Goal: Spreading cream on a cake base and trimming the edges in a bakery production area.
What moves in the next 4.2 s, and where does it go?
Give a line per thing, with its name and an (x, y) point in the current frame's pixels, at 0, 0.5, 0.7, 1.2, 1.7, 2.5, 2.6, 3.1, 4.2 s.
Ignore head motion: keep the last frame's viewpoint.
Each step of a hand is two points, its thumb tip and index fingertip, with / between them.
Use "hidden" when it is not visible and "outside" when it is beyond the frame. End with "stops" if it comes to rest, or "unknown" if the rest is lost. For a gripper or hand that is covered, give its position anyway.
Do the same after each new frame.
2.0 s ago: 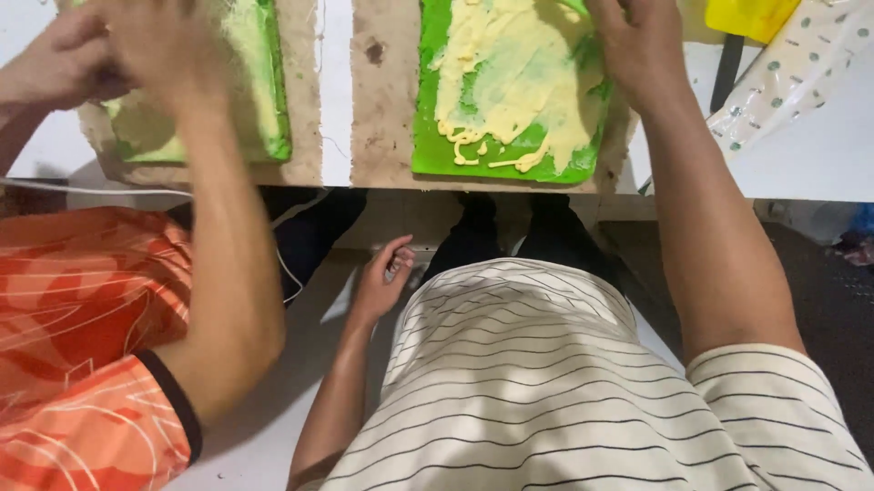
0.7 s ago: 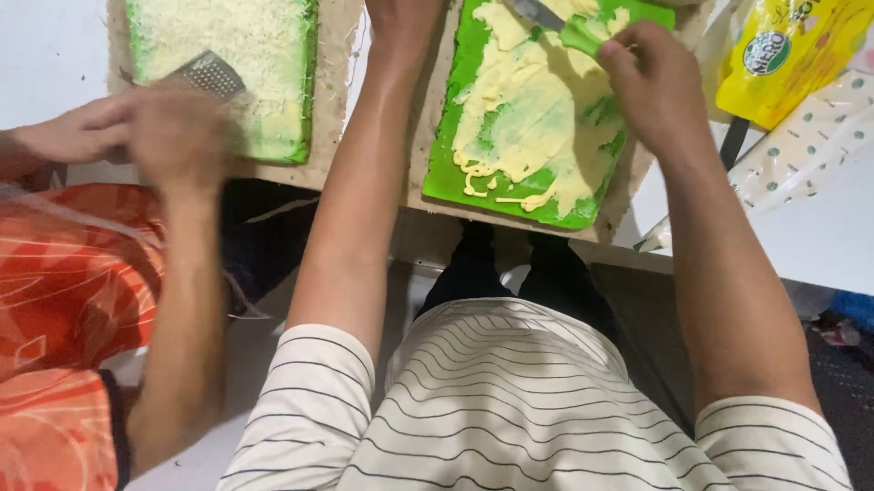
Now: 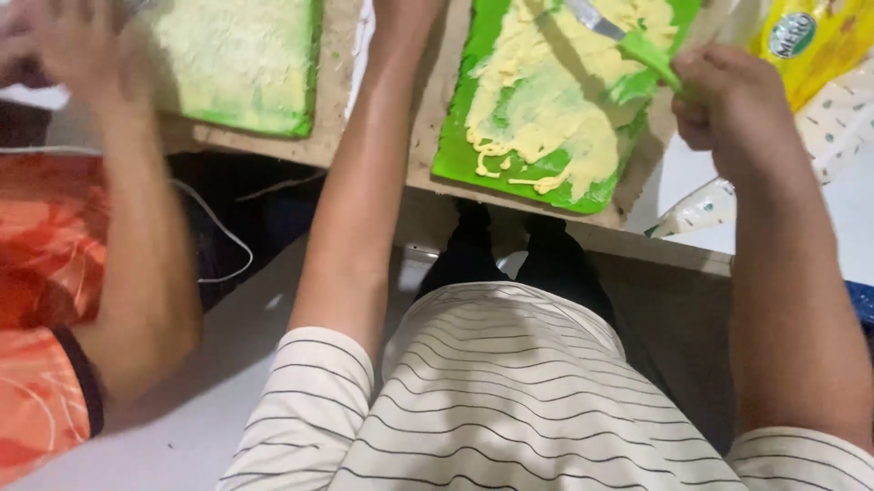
green-handled metal icing spatula: (617, 35) (568, 93) (566, 84) (637, 33) (687, 82) (655, 115) (678, 119) (644, 135) (571, 152)
left hand: outside/(451, 4) (396, 100)/(409, 82) (415, 183)/(431, 172) (437, 237)/(453, 231) (441, 238)/(456, 235) (445, 259)/(457, 252) (448, 263)/(460, 256) (513, 299)/(526, 287) (520, 308)/(525, 293)
right hand: (667, 57)/(684, 79) (624, 98)/(618, 107) (635, 78)/(627, 90) (673, 65)/(661, 79) (719, 118)/(695, 133) (700, 157)/(681, 165) (725, 154)/(707, 166) (718, 148)/(708, 167) (642, 135)/(640, 144)

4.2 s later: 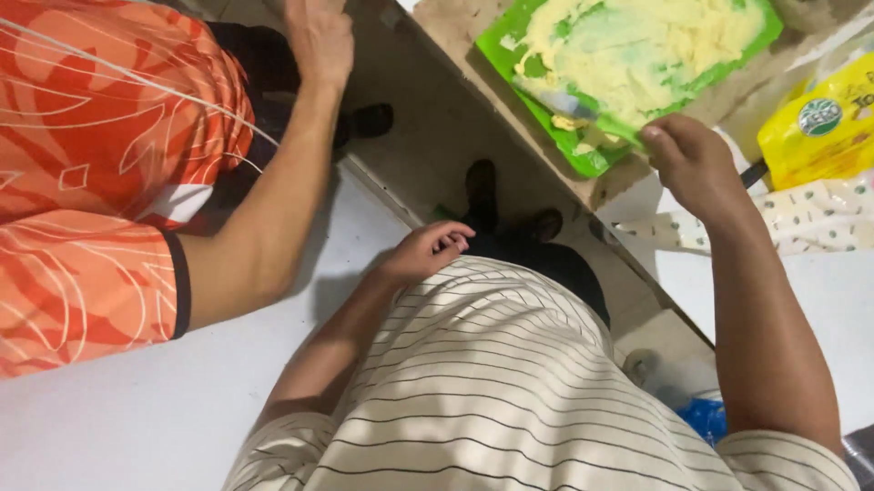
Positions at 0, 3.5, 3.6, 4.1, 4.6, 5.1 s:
green-handled metal icing spatula: (593, 116) outside outside outside (658, 36) (684, 40)
left hand: (459, 246)/(471, 237) (421, 242)/(428, 234) (415, 237)/(421, 230) (407, 229)/(416, 229) (401, 228)/(409, 228) (399, 226)/(407, 227)
right hand: (659, 128)/(649, 143) outside outside outside (703, 76)/(693, 101) (712, 85)/(703, 93)

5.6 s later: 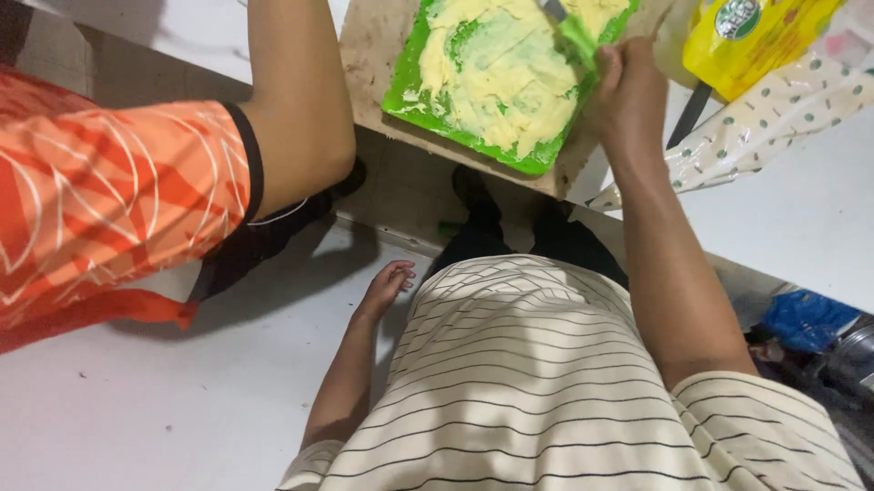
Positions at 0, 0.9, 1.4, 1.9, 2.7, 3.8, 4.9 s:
green-handled metal icing spatula: (563, 19) (506, 109) (535, 9) outside hidden outside outside
right hand: (615, 55)/(608, 56) (548, 102)/(566, 104) outside outside outside outside outside/(802, 16)

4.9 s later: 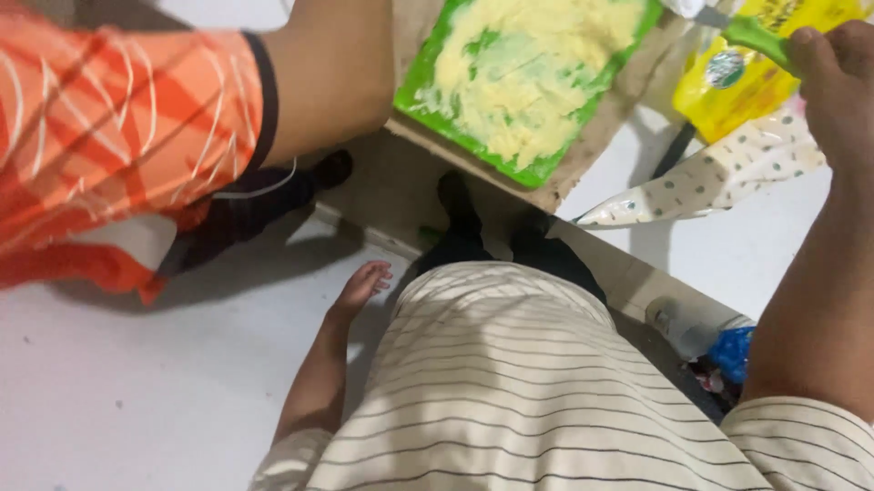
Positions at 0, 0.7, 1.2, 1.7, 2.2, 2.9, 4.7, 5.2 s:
green-handled metal icing spatula: (724, 23) (530, 45) (548, 10) outside outside outside hidden (551, 111)
left hand: (381, 268)/(390, 268) (384, 286)/(391, 283) (383, 282)/(391, 278) (378, 282)/(389, 279) (379, 276)/(390, 275) (376, 278)/(385, 278) (379, 287)/(384, 283) (392, 244)/(402, 239)
right hand: (783, 34)/(778, 65) (583, 12)/(598, 25) unknown

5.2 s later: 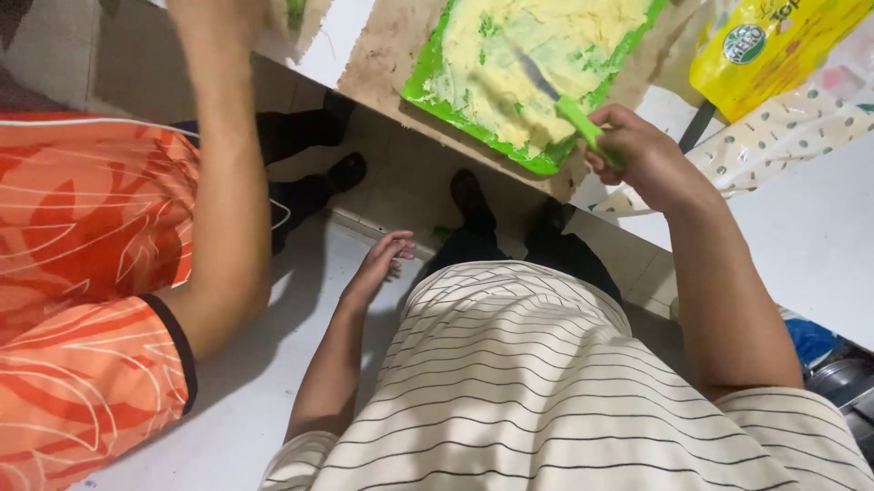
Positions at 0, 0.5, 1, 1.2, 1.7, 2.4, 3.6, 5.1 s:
green-handled metal icing spatula: (559, 100) (567, 68) (573, 84) (563, 53) (588, 51) outside outside (544, 40)
left hand: (402, 243)/(412, 238) (396, 260)/(406, 257) (395, 267)/(405, 265) (395, 269)/(405, 268) (398, 277)/(408, 273) (393, 278)/(405, 278) (396, 290)/(405, 290) (394, 283)/(398, 282)
right hand: (599, 143)/(588, 140) (586, 102)/(581, 126) (602, 72)/(608, 93) (604, 67)/(621, 85) (616, 73)/(627, 80) (584, 31)/(588, 53) outside/(591, 8) (553, 71)/(566, 86)

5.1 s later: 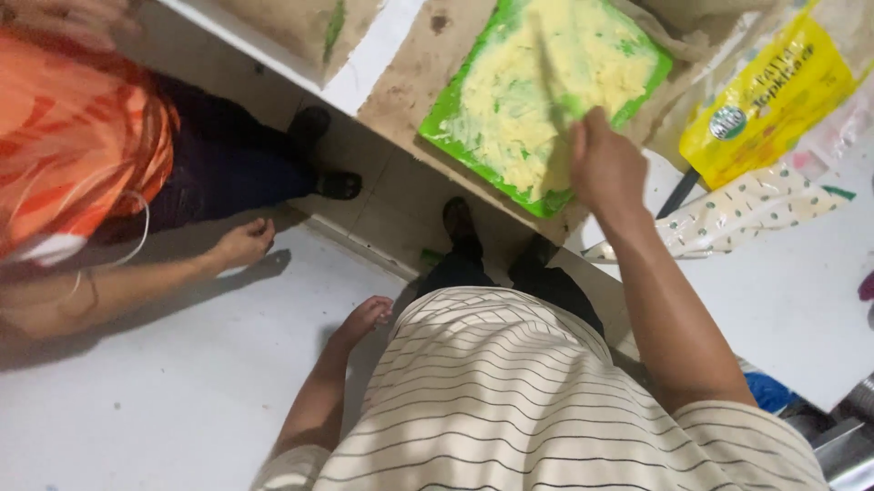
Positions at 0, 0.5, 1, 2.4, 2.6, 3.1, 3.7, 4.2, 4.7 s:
green-handled metal icing spatula: (563, 98) (524, 143) (528, 137) (506, 203) (537, 232) (532, 197) (589, 243) (610, 236) (599, 203)
left hand: (388, 303)/(391, 302) (389, 299)/(394, 297) (390, 303)/(396, 300) (394, 301)/(397, 299) (390, 298)/(392, 296) (396, 302)/(398, 299) (395, 285)/(400, 286) stops
right hand: (569, 127)/(578, 141) (546, 163)/(562, 172) (545, 171)/(558, 173) (527, 226)/(511, 240) (558, 245)/(547, 254) (557, 228)/(571, 232) (611, 272)/(619, 278) (634, 258)/(641, 270) (636, 228)/(638, 233)

